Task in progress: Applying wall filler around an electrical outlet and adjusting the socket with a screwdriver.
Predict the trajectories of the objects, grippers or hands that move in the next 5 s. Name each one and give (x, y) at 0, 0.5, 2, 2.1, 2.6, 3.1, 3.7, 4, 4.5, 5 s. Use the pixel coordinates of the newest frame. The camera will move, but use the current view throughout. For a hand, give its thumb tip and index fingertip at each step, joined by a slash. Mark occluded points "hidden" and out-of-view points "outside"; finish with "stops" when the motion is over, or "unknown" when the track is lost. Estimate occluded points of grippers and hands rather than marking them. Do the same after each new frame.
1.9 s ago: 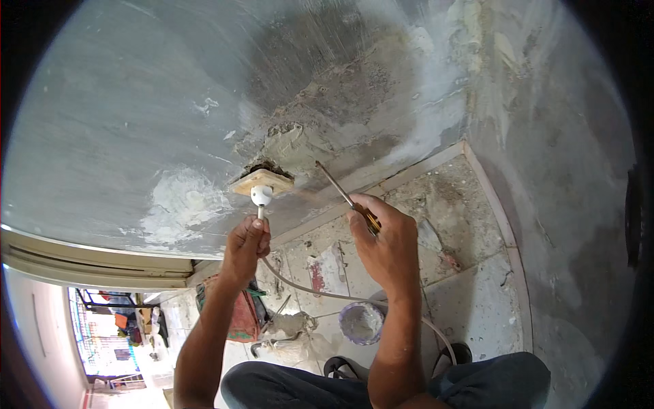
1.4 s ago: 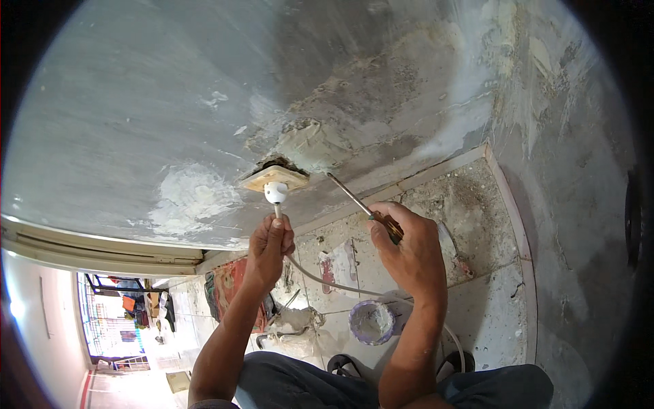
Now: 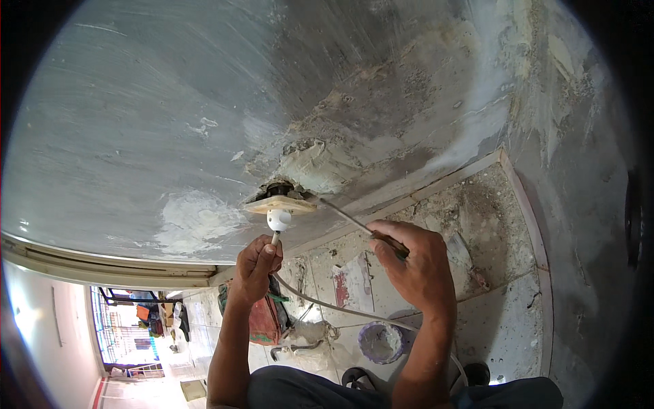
white plug with cord: (279, 220) (276, 222) (283, 223) (287, 220) (277, 225) (275, 225) (282, 226) (284, 232) (264, 240) (286, 248)
green-handled screwdriver: (368, 231) (383, 228) (367, 239) (371, 240) (386, 240) (391, 241) (393, 244) (393, 244) (384, 245) (425, 249)
left hand: (270, 244)/(276, 259) (269, 246)/(274, 260) (284, 247)/(290, 262) (280, 247)/(289, 263) (269, 253)/(280, 267) (266, 255)/(275, 268) (273, 255)/(284, 268) (277, 263)/(287, 273) (264, 270)/(276, 281) (288, 271)/(301, 277)
right hand: (379, 241)/(380, 225) (388, 245)/(387, 228) (376, 252)/(377, 239) (378, 254)/(381, 241) (393, 250)/(397, 234) (400, 251)/(408, 245) (398, 253)/(409, 245) (399, 253)/(409, 247) (391, 257)/(403, 244) (428, 257)/(432, 247)

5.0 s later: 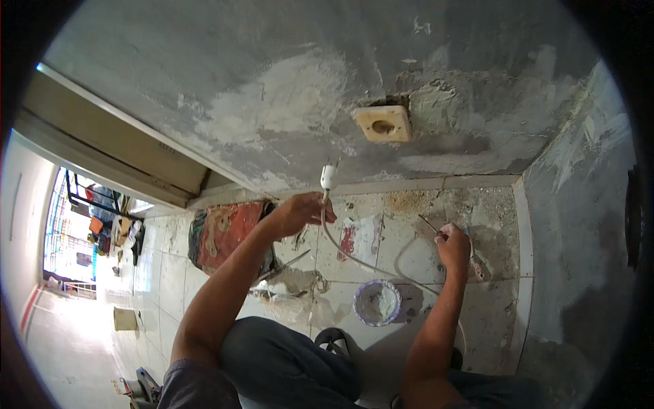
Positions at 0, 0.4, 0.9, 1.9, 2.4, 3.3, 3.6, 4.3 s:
white plug with cord: (329, 177) (331, 183) (341, 179) (342, 180) (343, 179) (354, 173) stops
beige square socket: (382, 124) (382, 124) (384, 123) (393, 139) (392, 139) (409, 131) (416, 125) (396, 125)
green-handled screwdriver: (436, 230) hidden hidden hidden (420, 247) stops
left hand: (323, 200)/(329, 211) (325, 206)/(334, 216) (335, 203)/(340, 215) (334, 207)/(340, 216) (338, 203)/(342, 214) (345, 198)/(350, 209) stops
right hand: (437, 238)/(441, 231) (417, 207)/(418, 206) (390, 104)/(400, 130) (402, 134)/(396, 137) (414, 123)/(400, 142) (439, 103)/(426, 139) (446, 94)/(432, 131) (413, 97)/(419, 125)

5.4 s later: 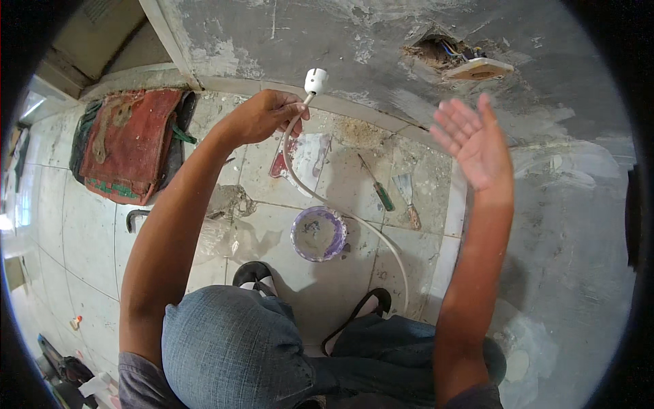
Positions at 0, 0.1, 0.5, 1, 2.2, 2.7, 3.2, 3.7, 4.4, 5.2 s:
white plug with cord: (316, 82) (310, 84) (283, 92) (297, 85) (295, 85) (295, 86) (298, 85) (301, 85) (302, 84) (310, 86)
green-handled screwdriver: (376, 184) (376, 184) (380, 185) (440, 116) (458, 98) (449, 96) (461, 98) (447, 96) (451, 96) (444, 94)
left hand: (304, 106)/(304, 121) (298, 108)/(299, 123) (274, 114)/(278, 129) (285, 106)/(292, 120) (284, 107)/(292, 121) (284, 108)/(292, 121) (285, 107)/(293, 121) (289, 107)/(297, 120) (289, 108)/(297, 120) (297, 112)/(304, 124)
right hand: (481, 99)/(453, 109) (441, 137)/(431, 144) (381, 209)/(392, 201) (435, 159)/(448, 144) (461, 129)/(467, 117) (465, 130)/(460, 118) (466, 127)/(467, 116) (460, 131)/(459, 119) (455, 122)/(459, 110) (451, 125)/(451, 115)

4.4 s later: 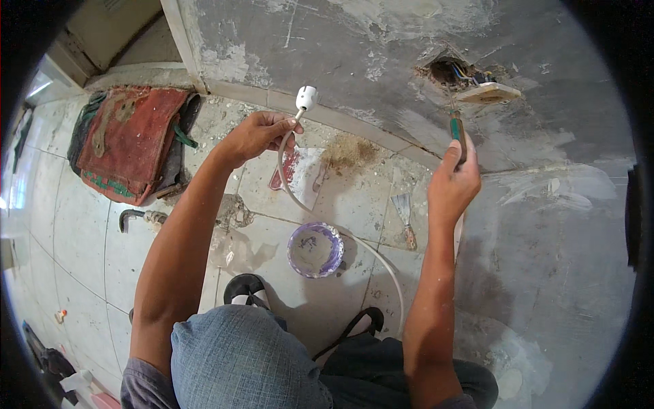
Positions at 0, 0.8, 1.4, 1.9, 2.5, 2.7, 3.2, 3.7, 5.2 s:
white plug with cord: (307, 98) (315, 100) (313, 102) (312, 104) (313, 102) (311, 103) (313, 101) (311, 101) (284, 103)
green-handled screwdriver: (455, 118) (448, 117) (449, 116) (453, 121) (454, 111) (447, 110) (453, 114) (444, 118) (387, 189)
left hand: (292, 121)/(298, 134) (300, 125)/(306, 139) (298, 125)/(305, 137) (296, 127)/(303, 139) (297, 126)/(303, 139) (296, 126)/(302, 140) (296, 125)/(303, 138) (294, 123)/(302, 138) (273, 122)/(279, 133)
right hand: (456, 144)/(459, 132) (451, 146)/(451, 137) (455, 150)/(450, 141) (452, 150)/(455, 139) (448, 136)/(457, 123) (450, 140)/(454, 128) (448, 140)/(459, 128) (443, 140)/(456, 131) (407, 202)/(399, 197)

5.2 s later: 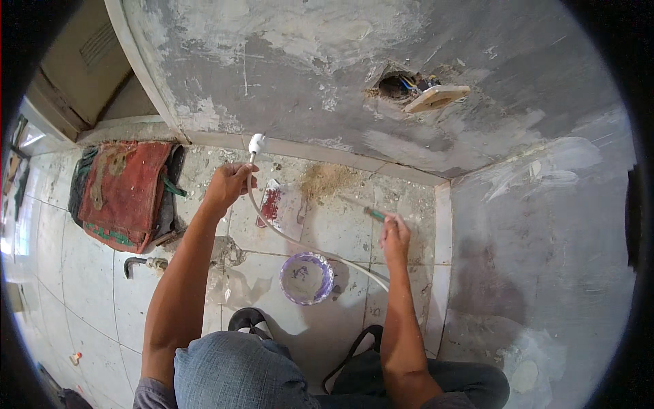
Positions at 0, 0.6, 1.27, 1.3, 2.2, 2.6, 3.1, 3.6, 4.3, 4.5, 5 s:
white plug with cord: (257, 144) (239, 154) (245, 155) (245, 156) (243, 156) (243, 155) (243, 159) (235, 160) (243, 155) (246, 153) (254, 147)
beige square socket: (437, 98) (437, 98) (429, 104) (428, 104) (399, 104) (396, 98) (390, 102) (389, 100) (393, 97) stops
green-handled screwdriver: (367, 210) (360, 223) stops
left hand: (250, 164)/(257, 173) (233, 179)/(240, 185) (239, 179)/(245, 187) (239, 179)/(245, 188) (236, 179)/(242, 188) (236, 179)/(242, 188) (236, 182)/(242, 191) (231, 184)/(236, 192) (237, 179)/(242, 188) (239, 178)/(244, 186) (247, 173)/(251, 183)
right hand: (390, 218)/(382, 215) (469, 121)/(444, 131) (457, 99)/(430, 109) (456, 101)/(429, 109) (413, 105)/(393, 110) (414, 98)/(393, 106) (394, 107)/(387, 107) (385, 99)/(379, 105) (402, 95)/(375, 100) (402, 94)/(375, 101) (404, 88)/(378, 98)

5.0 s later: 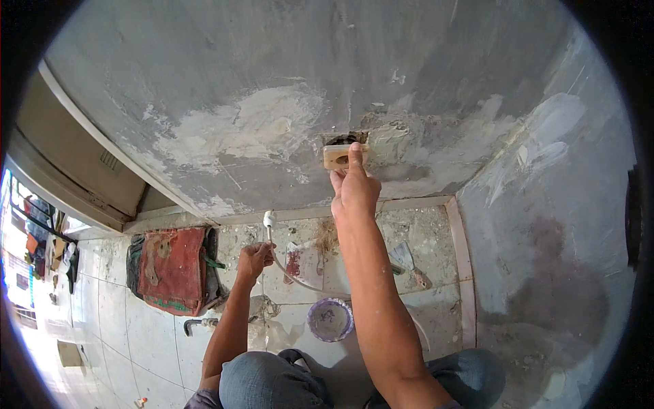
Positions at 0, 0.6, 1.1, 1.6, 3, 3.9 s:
beige square socket: (344, 155) (351, 158) (349, 156) (348, 156) (358, 171) (359, 170)
left hand: (268, 242)/(274, 248) (273, 243)/(279, 250) (279, 240)/(285, 247) (277, 242)/(283, 249) (280, 260)/(278, 268) (281, 261)/(279, 268)
right hand: (357, 143)/(344, 156) (363, 146)/(354, 164) (364, 142)/(348, 154) (364, 143)/(351, 152) (373, 163)/(368, 167) (376, 159)/(368, 166)

